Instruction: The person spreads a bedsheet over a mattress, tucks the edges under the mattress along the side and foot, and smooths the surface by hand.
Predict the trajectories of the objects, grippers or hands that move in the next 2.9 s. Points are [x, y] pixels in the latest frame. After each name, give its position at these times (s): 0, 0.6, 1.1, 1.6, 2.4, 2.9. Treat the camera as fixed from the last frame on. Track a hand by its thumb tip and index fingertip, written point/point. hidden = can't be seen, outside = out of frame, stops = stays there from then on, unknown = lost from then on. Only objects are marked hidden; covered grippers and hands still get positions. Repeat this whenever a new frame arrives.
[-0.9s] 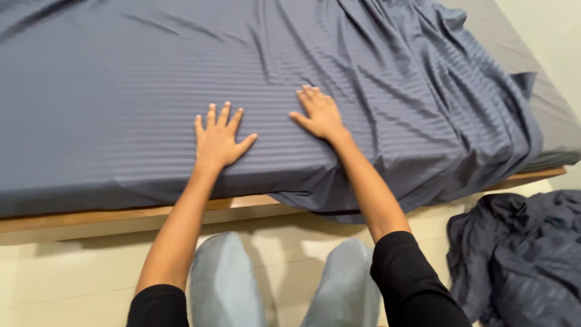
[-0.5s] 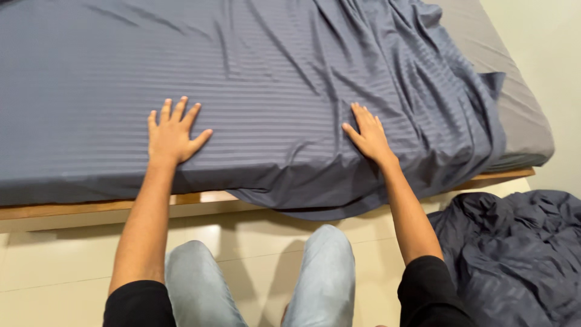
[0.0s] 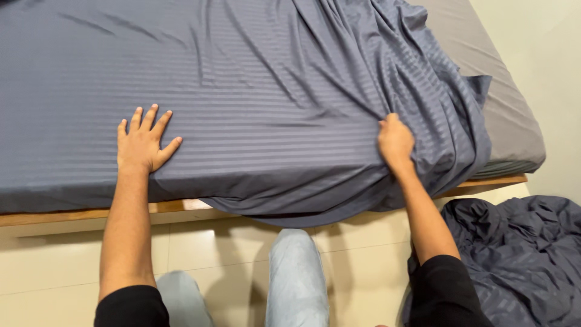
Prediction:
blue-grey striped bedsheet: [227, 102] [229, 101] [229, 94] [228, 98] [220, 94] [221, 88]
left hand: [181, 139]/[169, 111] [183, 125]/[165, 98] [186, 120]/[167, 93] [184, 124]/[169, 97] [181, 122]/[164, 94] [177, 121]/[162, 94]
right hand: [379, 122]/[387, 126] [406, 123]/[406, 125] [418, 107]/[425, 109] [403, 100]/[411, 102] [376, 110]/[384, 102] [425, 146]/[429, 148]

